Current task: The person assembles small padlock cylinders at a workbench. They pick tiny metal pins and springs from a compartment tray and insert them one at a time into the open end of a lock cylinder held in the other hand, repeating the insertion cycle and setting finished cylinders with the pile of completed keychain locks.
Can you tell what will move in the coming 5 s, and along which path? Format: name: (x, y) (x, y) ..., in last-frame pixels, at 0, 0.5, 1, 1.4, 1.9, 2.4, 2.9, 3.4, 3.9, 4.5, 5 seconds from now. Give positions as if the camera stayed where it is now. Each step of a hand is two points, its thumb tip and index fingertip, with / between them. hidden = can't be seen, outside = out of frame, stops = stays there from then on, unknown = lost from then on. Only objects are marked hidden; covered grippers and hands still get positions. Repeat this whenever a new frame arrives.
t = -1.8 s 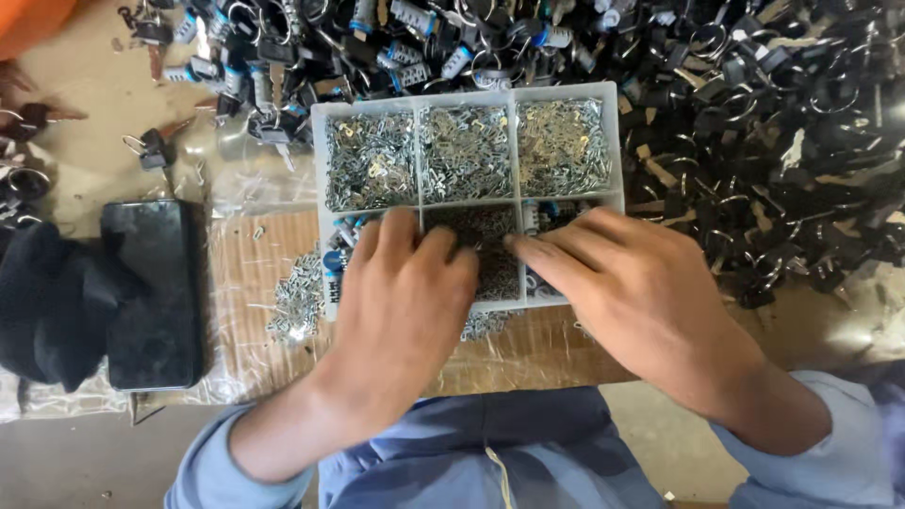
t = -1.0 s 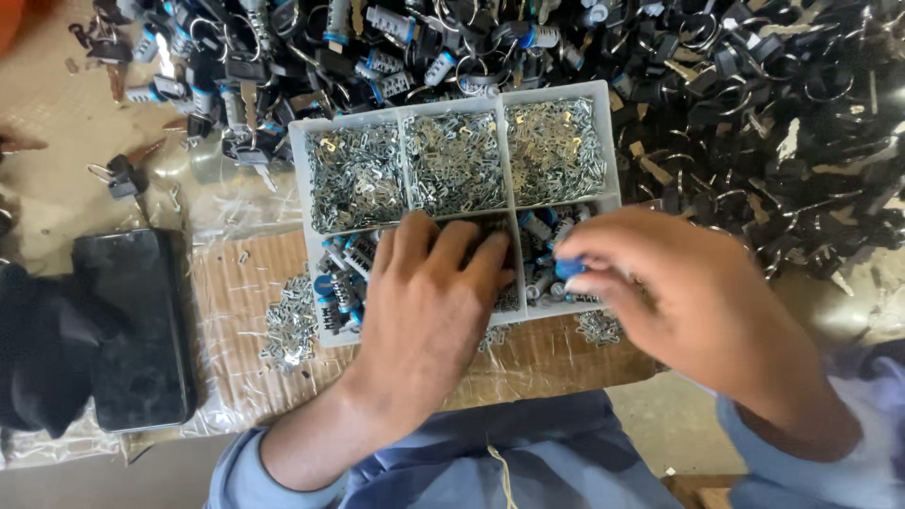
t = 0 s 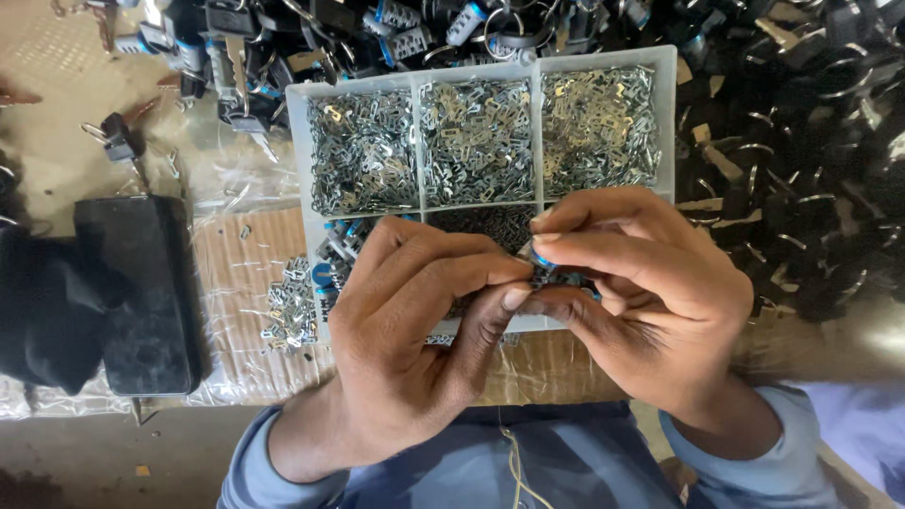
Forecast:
grey lock cylinder with blue cap: (539, 256) (530, 275) (546, 259) (551, 250) (544, 258) (536, 268) (541, 258) (547, 261) (541, 261) (539, 268) (549, 255)
left hand: (520, 286)/(508, 267) (509, 292)/(502, 273) (506, 261)/(493, 242) (511, 274)/(507, 252) (511, 282)/(505, 259) (515, 290)/(502, 270) (502, 265)/(496, 250) (509, 287)/(506, 263) (508, 285)/(504, 265) (528, 283)/(507, 259) (504, 295)/(498, 274)
right hand: (535, 297)/(552, 240) (529, 290)/(537, 246) (542, 283)/(561, 222) (546, 273)/(565, 214) (542, 277)/(559, 225) (542, 282)/(547, 244) (544, 275)/(554, 226) (541, 281)/(557, 226) (543, 289)/(555, 246) (532, 273)/(541, 235) (548, 277)/(569, 222)

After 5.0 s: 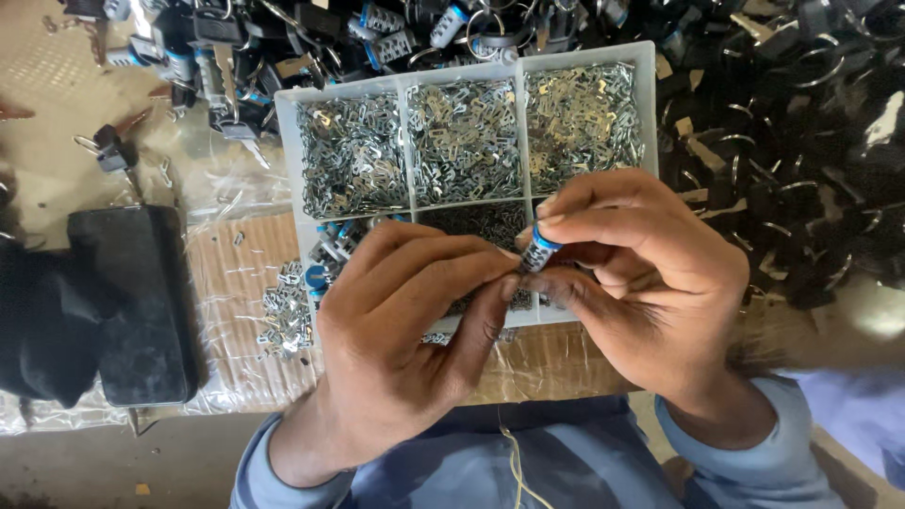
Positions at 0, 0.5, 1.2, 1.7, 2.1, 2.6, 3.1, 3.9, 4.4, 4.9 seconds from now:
grey lock cylinder with blue cap: (539, 250) (543, 274) (529, 266) (506, 273) (550, 232) (536, 253) (510, 292) (636, 460) (711, 389) (726, 327)
left hand: (496, 291)/(488, 269) (513, 288)/(511, 263) (507, 288)/(508, 252) (506, 299)/(494, 278) (497, 272)/(478, 258) (494, 274)/(487, 260) (495, 311)/(487, 293) (725, 147)/(737, 137) (426, 407)/(415, 371) (564, 399)/(590, 370)
right hand: (538, 272)/(557, 216) (523, 291)/(561, 263) (534, 279)/(544, 248) (525, 278)/(524, 259) (547, 260)/(563, 204) (542, 267)/(557, 221) (515, 301)/(531, 289) (621, 475)/(659, 448) (701, 411)/(744, 384) (700, 354)/(763, 324)

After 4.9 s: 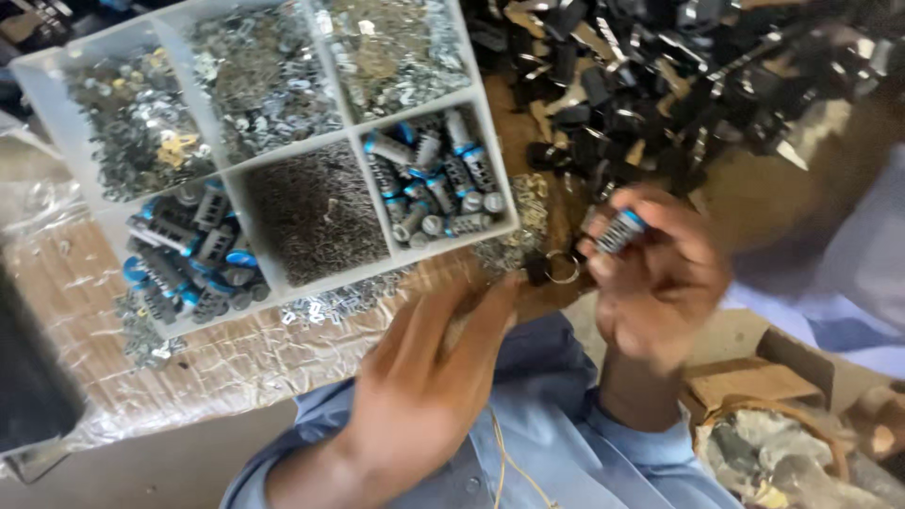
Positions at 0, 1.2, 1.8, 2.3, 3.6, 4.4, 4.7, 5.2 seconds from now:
grey lock cylinder with blue cap: (619, 232) (381, 438) (386, 418) (438, 390) (438, 382) (364, 434) (372, 433) (466, 403)
left hand: (473, 340)/(485, 304) (273, 360)/(193, 320) (284, 402)/(280, 381) (399, 396)/(381, 387) (415, 395)/(402, 383) (276, 370)/(216, 333) (303, 393)/(246, 342) (389, 424)/(399, 406)
right hand: (602, 265)/(650, 220) (390, 465)/(366, 418) (396, 453)/(379, 410) (440, 413)/(432, 369) (442, 417)/(435, 366) (372, 456)/(345, 409) (386, 457)/(360, 413) (466, 430)/(463, 379)

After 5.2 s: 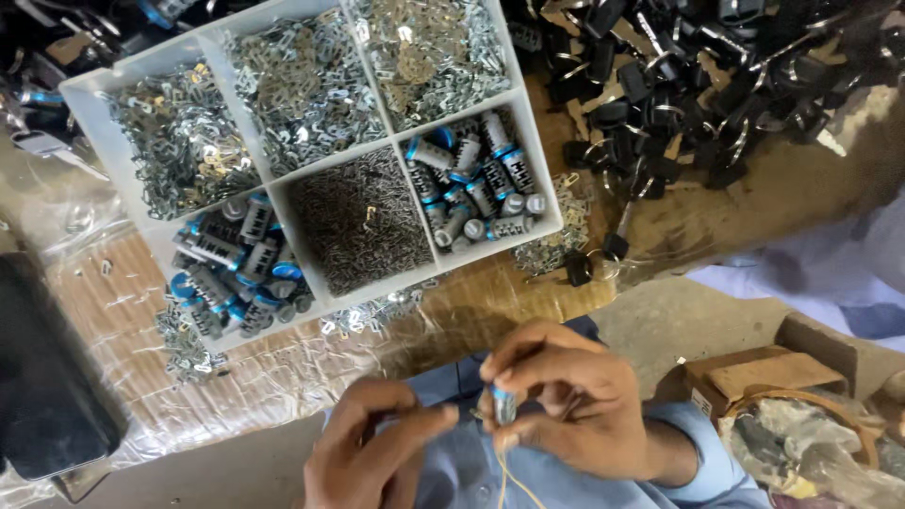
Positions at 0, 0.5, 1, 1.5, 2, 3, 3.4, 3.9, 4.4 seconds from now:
grey lock cylinder with blue cap: (503, 404) (484, 395) (471, 424) (451, 445) (543, 377) (506, 369) (495, 381) (508, 391) (517, 378)
left hand: (423, 428)/(434, 409) (472, 399)/(463, 397) (464, 445)/(443, 407) (467, 466)/(442, 440) (448, 353)/(414, 307) (391, 386)/(387, 369) (484, 403)/(474, 393) (427, 386)/(422, 359) (416, 390)/(422, 389)
right hand: (504, 432)/(501, 381) (493, 419)/(482, 375) (488, 464)/(467, 415) (476, 471)/(443, 427) (545, 403)/(538, 343) (506, 395)/(505, 335) (498, 411)/(491, 361) (509, 424)/(503, 370) (514, 414)/(514, 357)

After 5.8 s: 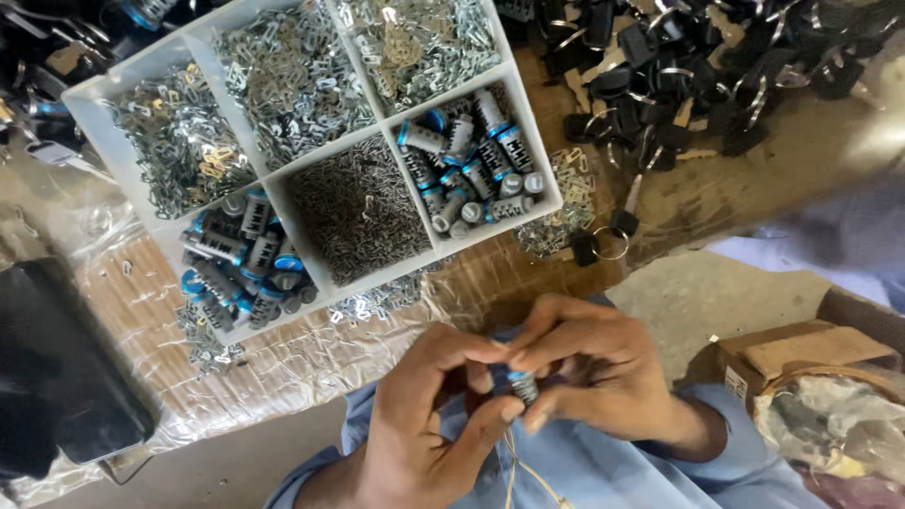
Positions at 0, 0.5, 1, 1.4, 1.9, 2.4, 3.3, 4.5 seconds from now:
grey lock cylinder with blue cap: (522, 385) (591, 351) (518, 354) (564, 330) (630, 294) (693, 260) hidden hidden
pair of black-headed keys on a ring: (605, 239) (605, 239) (605, 239) (605, 239) (605, 239) (554, 295) hidden hidden
left hand: (499, 414)/(492, 373) (486, 344)/(500, 295) (496, 376)/(488, 377) (523, 379)/(510, 353) (547, 373)/(552, 327) (546, 340)/(532, 303) (295, 339)/(287, 310) (376, 205)/(358, 179)
right hand: (536, 425)/(525, 370) (589, 381)/(595, 326) (520, 389)/(520, 331) (525, 404)/(506, 372) (565, 365)/(561, 335) (704, 265)/(724, 235) (489, 291)/(459, 252) (413, 179)/(377, 108)

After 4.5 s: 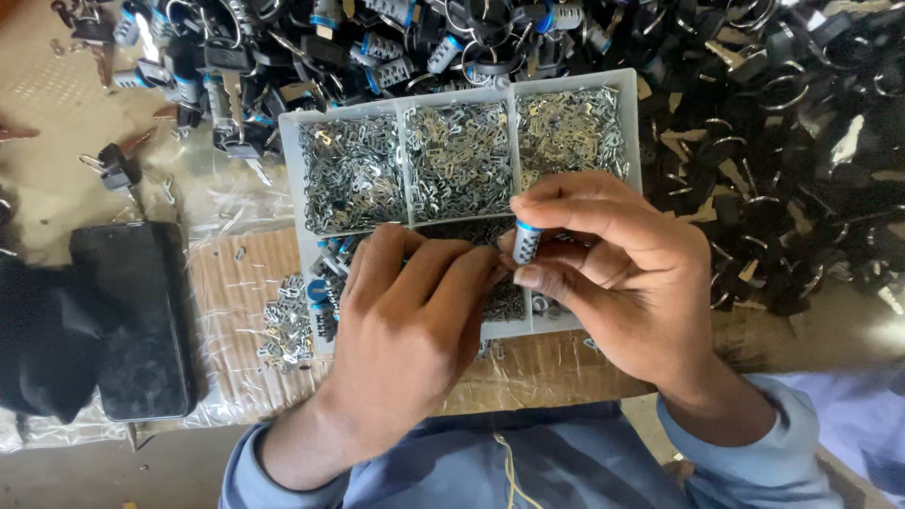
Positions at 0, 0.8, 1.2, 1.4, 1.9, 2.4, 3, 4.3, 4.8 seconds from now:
grey lock cylinder with blue cap: (526, 242) (524, 260) (520, 284) (520, 285) (516, 287) (516, 278) (485, 290) (478, 289) (478, 294)
left hand: (491, 279)/(488, 256) (490, 290)/(484, 266) (489, 298)/(475, 280) (494, 296)/(480, 282) (494, 292)/(476, 282) (482, 295)/(460, 271) (447, 281)/(419, 262) (440, 230)/(422, 220) (443, 233)/(426, 226)
right hand: (528, 267)/(528, 211) (530, 281)/(540, 230) (520, 309)/(535, 261) (520, 312)/(530, 264) (511, 312)/(526, 270) (524, 298)/(530, 254) (485, 313)/(497, 291) (482, 306)/(491, 289) (493, 327)/(498, 293)

